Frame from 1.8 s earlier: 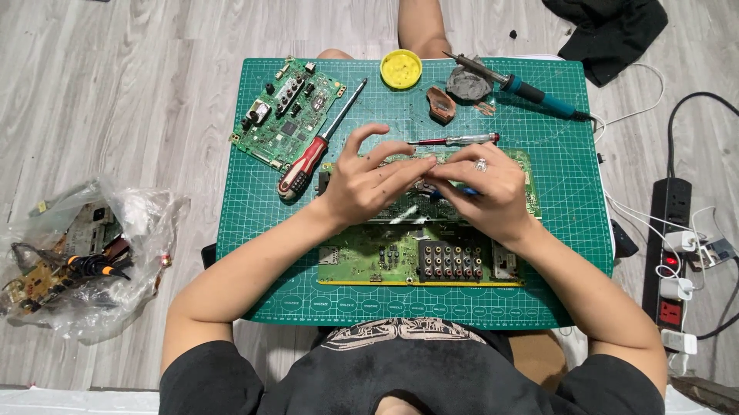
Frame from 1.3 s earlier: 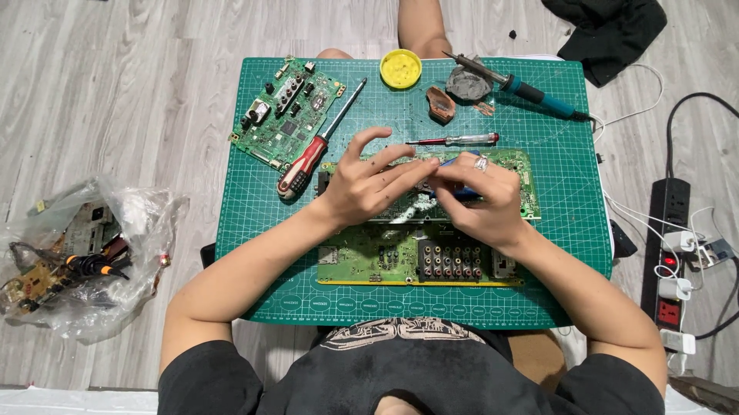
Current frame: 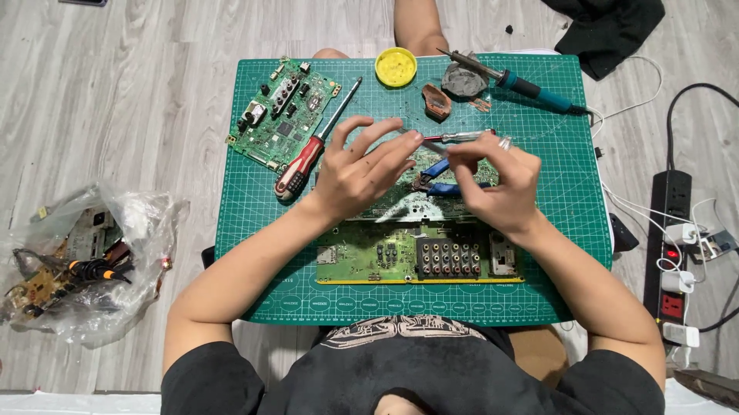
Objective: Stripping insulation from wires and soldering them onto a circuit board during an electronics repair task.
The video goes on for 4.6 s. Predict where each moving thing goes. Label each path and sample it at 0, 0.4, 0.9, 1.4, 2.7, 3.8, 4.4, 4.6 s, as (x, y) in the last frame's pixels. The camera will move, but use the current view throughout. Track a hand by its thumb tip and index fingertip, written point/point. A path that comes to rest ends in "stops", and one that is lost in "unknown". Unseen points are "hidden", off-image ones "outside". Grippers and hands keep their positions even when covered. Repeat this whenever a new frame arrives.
metal tweezers: (425, 142) (410, 158) (434, 121) (418, 156) (438, 135) (421, 146) (419, 145) (422, 163)
left hand: (417, 154)/(424, 136) (406, 151)/(426, 143) (407, 162)/(424, 162) (416, 154)/(426, 132) (412, 158)/(431, 157) (417, 164)/(425, 149) (425, 172)/(431, 157) (418, 164)/(421, 162)
right hand: (459, 154)/(447, 150) (445, 162)/(437, 167) (471, 135)/(457, 137) (446, 162)/(440, 168) (475, 147)/(459, 162) (456, 162)/(442, 172) (452, 176)/(455, 169) (438, 185)/(428, 174)

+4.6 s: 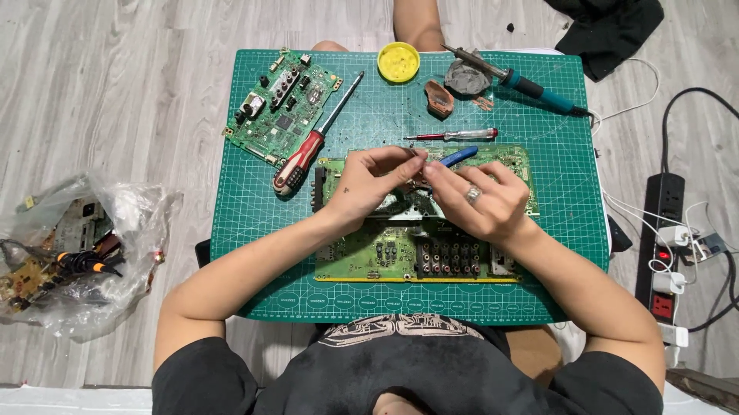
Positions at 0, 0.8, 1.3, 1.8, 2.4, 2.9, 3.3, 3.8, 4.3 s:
metal tweezers: (424, 160) (382, 72) (401, 93) (423, 128) (425, 126) (427, 134) (432, 123) (441, 131) (444, 131)
blue-handled wire cutters: (443, 169) (426, 182) (458, 148) (468, 153) (466, 156) (466, 158) (469, 157) (466, 160) (487, 142)
left hand: (420, 161)/(422, 159) (372, 110)/(388, 99) (388, 121)/(408, 116) (405, 143)/(426, 146) (406, 144)/(428, 145) (407, 146)/(427, 145) (406, 143)/(424, 146) (415, 150)/(431, 149) (417, 155)/(434, 149)
right hand: (440, 183)/(430, 171) (441, 192)/(450, 182) (467, 163)/(470, 156) (460, 162)/(466, 134) (455, 162)/(470, 140) (453, 162)/(464, 150) (453, 160)/(467, 147) (451, 163)/(464, 152) (471, 145)/(488, 128)

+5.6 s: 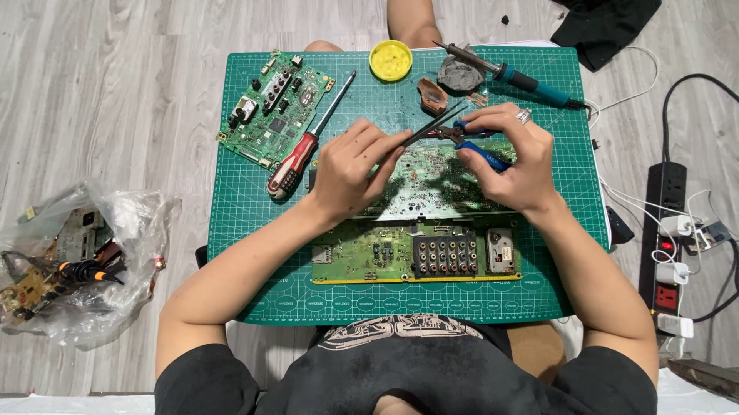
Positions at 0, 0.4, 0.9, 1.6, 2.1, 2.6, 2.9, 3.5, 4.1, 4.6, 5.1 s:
metal tweezers: (432, 124) (435, 124) (435, 130) (440, 138) (427, 119) (422, 117) (422, 117) (425, 120) (420, 120) (416, 116) (414, 112)
blue-handled wire cutters: (469, 141) (471, 139) (472, 139) (541, 95) (499, 117) (490, 124) (490, 124) (484, 125) (480, 128) (473, 136) (471, 135)
left hand: (400, 145)/(410, 135) (399, 141)/(408, 132) (401, 144)/(408, 137) (399, 147)/(409, 139) (390, 131)/(398, 124) (383, 122)/(397, 117) (383, 123)/(397, 117) (403, 139)/(401, 126) (392, 126)/(395, 123) (386, 125)/(393, 117) (383, 121)/(390, 112)
right hand: (460, 146)/(467, 129) (459, 144)/(466, 128) (458, 144)/(466, 130) (535, 88)/(542, 78) (482, 124)/(504, 93) (474, 134)/(484, 95) (472, 131)/(480, 98) (476, 131)/(478, 115) (471, 132)/(468, 121) (488, 127)/(461, 141) (489, 123)/(452, 142)

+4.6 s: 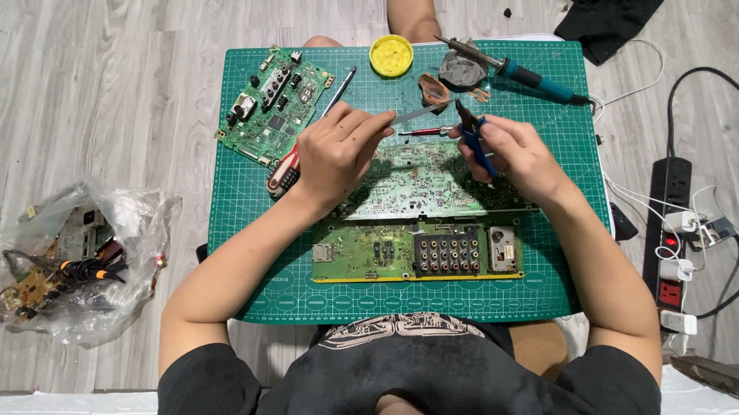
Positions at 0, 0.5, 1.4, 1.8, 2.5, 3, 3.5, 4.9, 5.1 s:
metal tweezers: (416, 113) (414, 109) (409, 111) (414, 114) (423, 118) (425, 121) (425, 130) (430, 137) (430, 137)
blue-handled wire cutters: (473, 133) (472, 132) (474, 128) (475, 131) (474, 133) (479, 130) (477, 134) (493, 136) (493, 136)
left hand: (386, 122)/(392, 114) (382, 118)/(389, 109) (386, 123)/(389, 114) (387, 126)/(392, 119) (391, 134)/(392, 130) (387, 133)/(393, 131) (389, 133)/(392, 134) (393, 137)/(394, 136) (393, 138)/(396, 136)
right hand: (488, 123)/(461, 138) (489, 119)/(452, 139) (487, 128)/(458, 124) (468, 139)/(454, 113) (462, 145)/(454, 107) (465, 142)/(462, 100) (460, 147)/(461, 104) (480, 154)/(474, 102) (479, 156)/(473, 103)

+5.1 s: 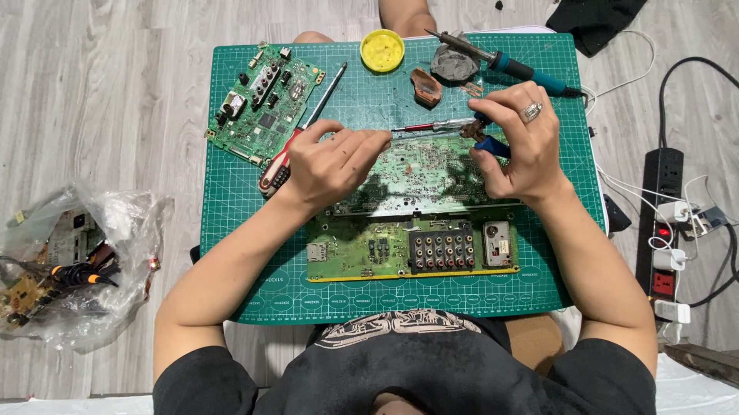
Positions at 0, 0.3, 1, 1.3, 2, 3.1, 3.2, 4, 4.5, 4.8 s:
blue-handled wire cutters: (485, 134) (486, 137) (486, 137) (486, 138) (484, 136) (472, 146) (472, 146) (476, 145) stops
right hand: (471, 153)/(464, 101) (472, 157)/(465, 103) (476, 156)/(468, 107) (474, 156)/(468, 108) (467, 155)/(477, 117) (454, 165)/(464, 128) (455, 166)/(465, 128) (460, 165)/(470, 126) (468, 157)/(465, 109) (460, 161)/(461, 113)

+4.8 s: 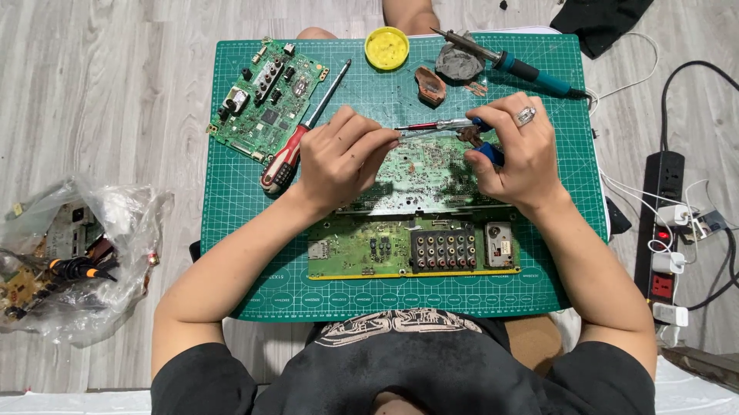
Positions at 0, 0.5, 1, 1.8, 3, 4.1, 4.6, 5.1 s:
metal tweezers: (426, 134) (427, 138) (425, 140) (423, 138) (425, 141) (412, 149) (421, 157) (422, 156)
blue-handled wire cutters: (482, 141) (479, 144) (477, 147) (478, 144) (475, 147) (465, 154) stops
left hand: (395, 135)/(395, 135) (393, 138)/(392, 139) (392, 140)/(392, 140) (395, 137)/(394, 140) (396, 143)/(394, 142) (391, 147)/(392, 146) (399, 151)/(400, 151) (402, 153)/(403, 153)
right hand: (465, 160)/(466, 111) (463, 161)/(464, 114) (464, 166)/(464, 121) (460, 159)/(473, 126) (456, 163)/(472, 126) (442, 170)/(462, 130) (443, 180)/(451, 130) (445, 177)/(461, 136)

